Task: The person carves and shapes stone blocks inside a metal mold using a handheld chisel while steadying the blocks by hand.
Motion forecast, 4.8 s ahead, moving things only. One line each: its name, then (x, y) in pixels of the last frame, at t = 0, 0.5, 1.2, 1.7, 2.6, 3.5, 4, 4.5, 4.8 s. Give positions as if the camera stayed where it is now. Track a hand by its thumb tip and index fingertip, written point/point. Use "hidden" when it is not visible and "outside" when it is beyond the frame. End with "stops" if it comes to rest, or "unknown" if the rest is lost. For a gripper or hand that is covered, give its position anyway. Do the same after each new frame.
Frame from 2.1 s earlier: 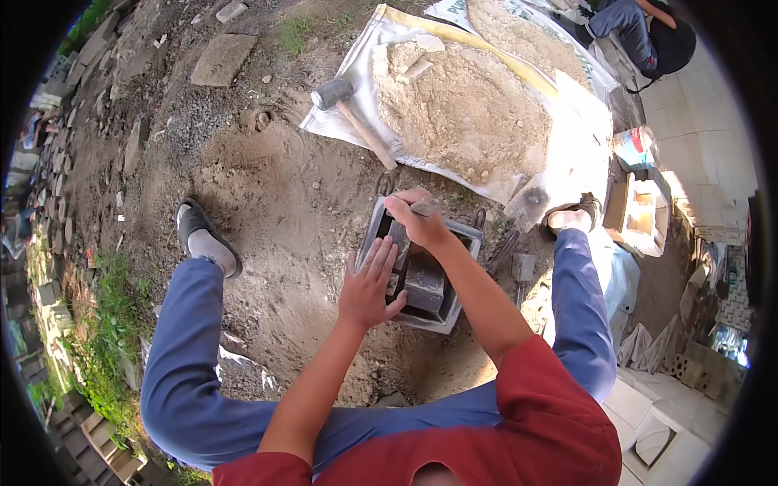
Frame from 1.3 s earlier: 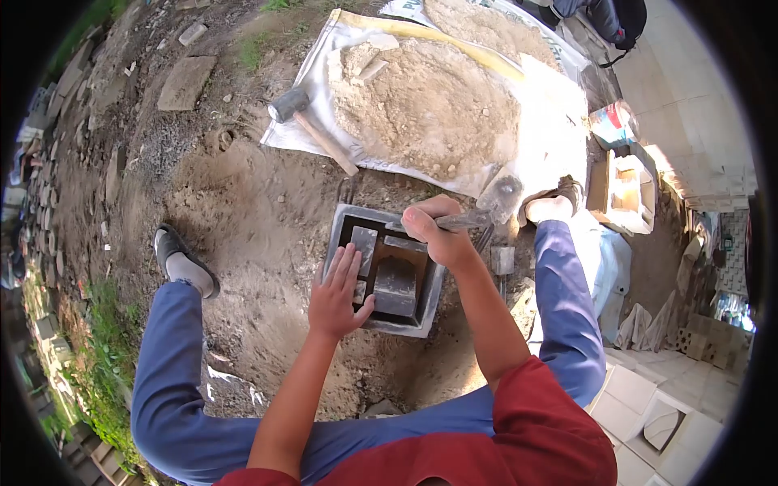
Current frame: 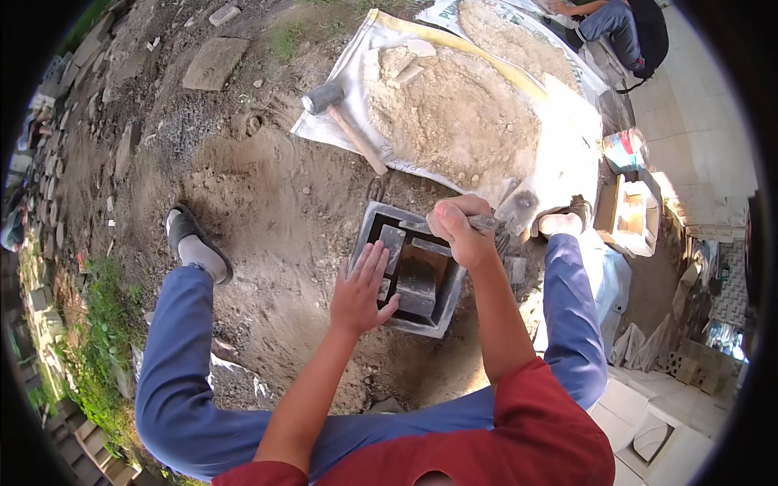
flat metal chisel-like tamping tool: (468, 224) (480, 224) (482, 248) (480, 245) (473, 230) (475, 230) (463, 232) (455, 216) (447, 228)
left hand: (395, 295)/(385, 248) (397, 296)/(390, 250) (398, 295)/(391, 249) (406, 292)/(398, 249) (430, 287)/(425, 245) (426, 283)/(421, 244) (415, 284)/(422, 246) (418, 282)/(422, 247) (416, 287)/(416, 251)
right hand: (438, 205)/(441, 230) (452, 206)/(459, 233) (463, 232)/(472, 249) (460, 228)/(463, 244) (450, 217)/(459, 235) (446, 211)/(457, 235) (427, 212)/(433, 225) (421, 206)/(429, 226) (467, 222)/(448, 237)

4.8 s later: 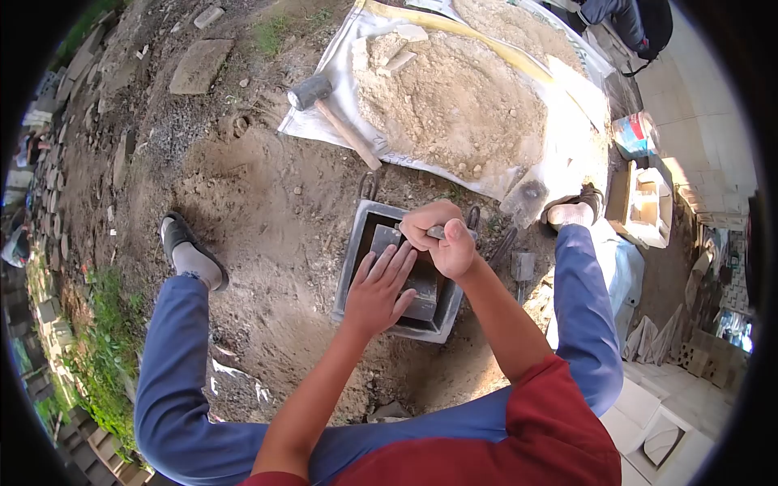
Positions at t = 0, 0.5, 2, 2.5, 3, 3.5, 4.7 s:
flat metal chisel-like tamping tool: (438, 232) (414, 224) (467, 232) (495, 231) (502, 245) (565, 301) (486, 270)
left hand: (414, 292)/(411, 253) (416, 293)/(411, 256) (421, 299)/(412, 272) (422, 296)/(412, 272) (423, 299)/(410, 275) (420, 308)/(406, 287) (419, 305)/(401, 287)
right hand: (459, 227)/(441, 241) (431, 208)/(423, 227) (503, 242)/(473, 244) (532, 236)/(495, 240) (536, 244)/(498, 251) (659, 294)/(584, 291) (539, 253)/(498, 262)

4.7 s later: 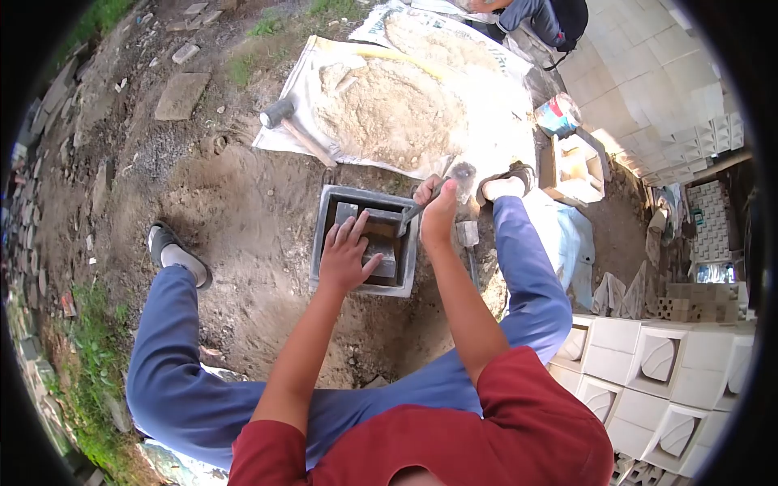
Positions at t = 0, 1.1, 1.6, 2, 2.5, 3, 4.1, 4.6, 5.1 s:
flat metal chisel-like tamping tool: (422, 202) (445, 194) (435, 188) (439, 191) (430, 202) (422, 214) (425, 206) (436, 196) (434, 210)
left hand: (379, 255)/(363, 244) (380, 253)/(374, 218) (380, 251)/(372, 221) (380, 251)/(370, 226) (379, 252)/(375, 238) stops
right hand: (455, 178)/(430, 198) (480, 180)/(445, 203) (416, 171)/(432, 199) (417, 176)/(432, 200) (420, 185)/(433, 210) (405, 194)/(415, 215) (409, 183)/(417, 205) (415, 183)/(428, 203) (412, 195)/(418, 215)

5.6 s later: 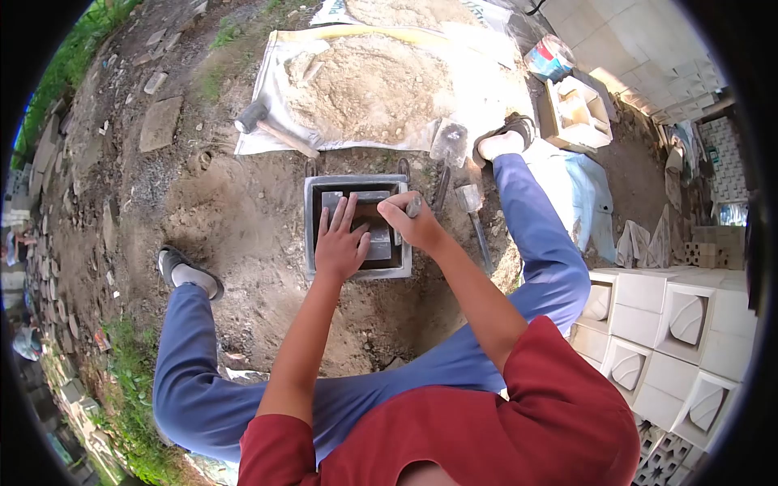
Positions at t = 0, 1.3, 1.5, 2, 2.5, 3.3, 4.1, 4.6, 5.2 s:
flat metal chisel-like tamping tool: (407, 214) (418, 240) (420, 242) (413, 221) (406, 240) (344, 232) (335, 253) (327, 250) (329, 243)
left hand: (367, 234)/(368, 224) (315, 235)/(293, 218) (309, 236)/(300, 227) (326, 237)/(310, 232) stops
right hand: (383, 205)/(394, 222) (392, 224)/(409, 244) (390, 229)/(407, 249) (393, 199)/(407, 225) (381, 210)/(396, 245) (316, 216)/(333, 243) (316, 253)/(343, 254) (333, 235)/(344, 249) (297, 236)/(331, 247)

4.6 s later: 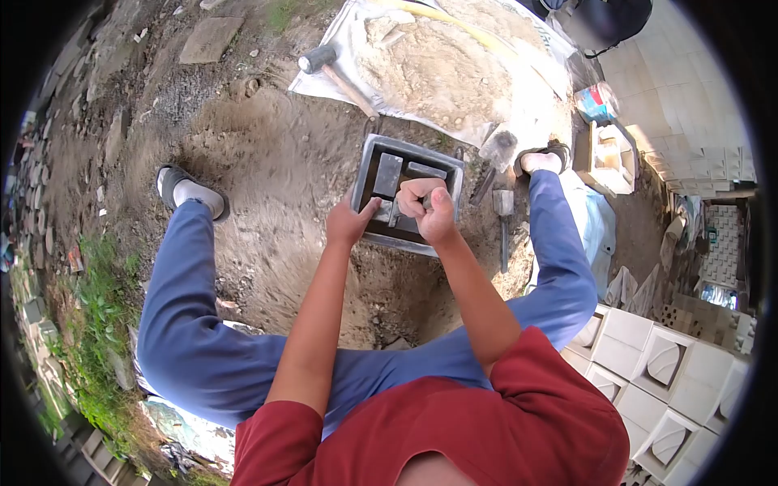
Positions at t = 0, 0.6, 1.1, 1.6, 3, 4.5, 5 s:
flat metal chisel-like tamping tool: (419, 205) (419, 199) (430, 194) (431, 204) (435, 196) (440, 155) (435, 154)
left hand: (379, 201)/(362, 188) (380, 201)/(360, 188) (378, 201)/(361, 191) (379, 200)/(360, 187) (378, 201)/(362, 189) (387, 177)/(387, 153) (384, 178)/(385, 153)
right hand: (447, 190)/(426, 210) (390, 182)/(413, 204) (405, 171)/(417, 202) (399, 185)/(394, 206) (412, 179)/(419, 204) (423, 129)/(423, 154) (417, 126)/(417, 151)

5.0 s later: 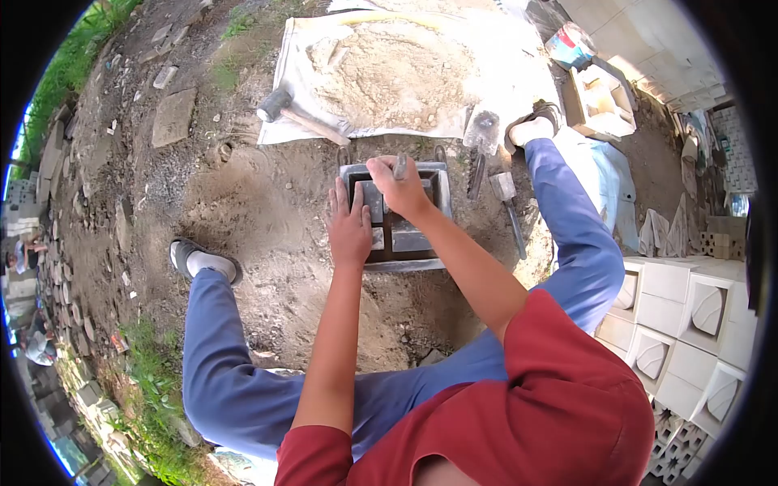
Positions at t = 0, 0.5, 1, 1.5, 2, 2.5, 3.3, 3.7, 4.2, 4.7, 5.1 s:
flat metal chisel-like tamping tool: (396, 176) (408, 163) (396, 161) (398, 186) (400, 189) (394, 191) (398, 205) (401, 217) (407, 220) (404, 222) (401, 234)
right hand: (368, 155)/(378, 179) (374, 152)/(382, 177) (368, 148)/(380, 173) (371, 166)/(389, 188) (376, 161)/(390, 189) (365, 172)/(381, 200) (375, 185)/(384, 214) (371, 199)/(381, 225) (380, 204)/(386, 228) (378, 206)/(386, 230) (372, 216)/(379, 238)

